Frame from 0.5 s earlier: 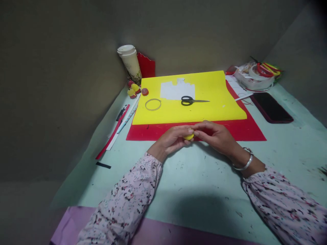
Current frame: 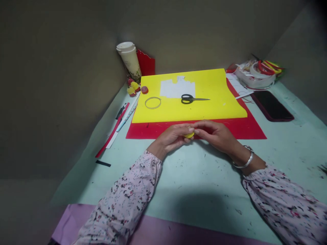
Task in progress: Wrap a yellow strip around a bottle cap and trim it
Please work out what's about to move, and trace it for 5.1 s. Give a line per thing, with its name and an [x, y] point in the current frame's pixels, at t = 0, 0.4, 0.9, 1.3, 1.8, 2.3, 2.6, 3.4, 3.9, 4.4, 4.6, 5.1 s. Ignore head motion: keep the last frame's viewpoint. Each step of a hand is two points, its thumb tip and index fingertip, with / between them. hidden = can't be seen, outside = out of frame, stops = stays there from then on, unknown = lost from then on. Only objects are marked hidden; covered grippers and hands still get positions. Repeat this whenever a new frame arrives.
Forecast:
bottle cap wrapped in yellow strip: [190, 135] [189, 132] [190, 131] [190, 131] [191, 130] [191, 130] [191, 130] [191, 132] [191, 131] [179, 119] stops
black-handled scissors: [194, 99] [194, 99] [194, 99] [194, 99] [194, 99] [194, 99] [194, 99] [194, 99] [194, 99] [193, 99] [191, 101] [193, 108]
left hand: [196, 131]/[197, 129] [192, 129]/[196, 126] [194, 129]/[198, 125] [194, 129]/[198, 125] [194, 129]/[199, 123] [194, 128]/[198, 123] [194, 128]/[197, 124] [195, 130]/[200, 125] [194, 128]/[199, 124] [180, 117]/[182, 110] [178, 118]/[181, 111] [179, 118]/[183, 113]
right hand: [194, 132]/[190, 128] [195, 131]/[190, 126] [196, 130]/[190, 126] [198, 130]/[190, 126] [198, 130]/[191, 126] [199, 130]/[192, 126] [198, 129]/[192, 126] [197, 130]/[193, 127] [198, 129]/[195, 124] [191, 102]/[186, 98] [188, 106]/[183, 102] [190, 113]/[189, 107]

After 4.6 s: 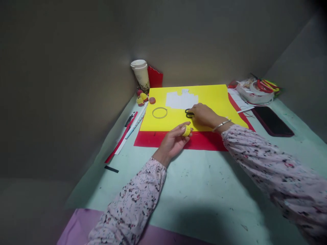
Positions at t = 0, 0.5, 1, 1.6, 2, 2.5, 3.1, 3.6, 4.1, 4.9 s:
bottle cap wrapped in yellow strip: [186, 131] [187, 132] [188, 134] [192, 139] [193, 139] [192, 137] stops
black-handled scissors: [197, 114] [198, 121] [220, 117] [206, 140] [225, 134] [214, 144] [213, 145] [213, 145] [214, 144] [211, 145]
left hand: [186, 130]/[189, 124] [187, 131]/[190, 126] [188, 133]/[194, 128] [192, 138]/[198, 133] [193, 137]/[199, 132] [191, 135]/[197, 131] stops
right hand: [194, 118]/[189, 114] [195, 125]/[194, 119] [217, 124]/[217, 114] [223, 131]/[210, 137] [228, 138]/[223, 135] [218, 144]/[215, 142] [215, 146]/[212, 143] [213, 146]/[211, 143] [216, 146]/[214, 142] [213, 146]/[211, 144]

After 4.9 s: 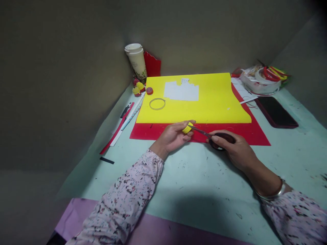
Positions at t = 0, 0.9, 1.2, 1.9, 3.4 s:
black-handled scissors: [210, 136] [217, 133] [212, 135] stops
right hand: [211, 137]/[209, 135] [219, 135]/[215, 133] [214, 137]/[212, 134] [212, 138]/[211, 135] [209, 138]/[208, 136]

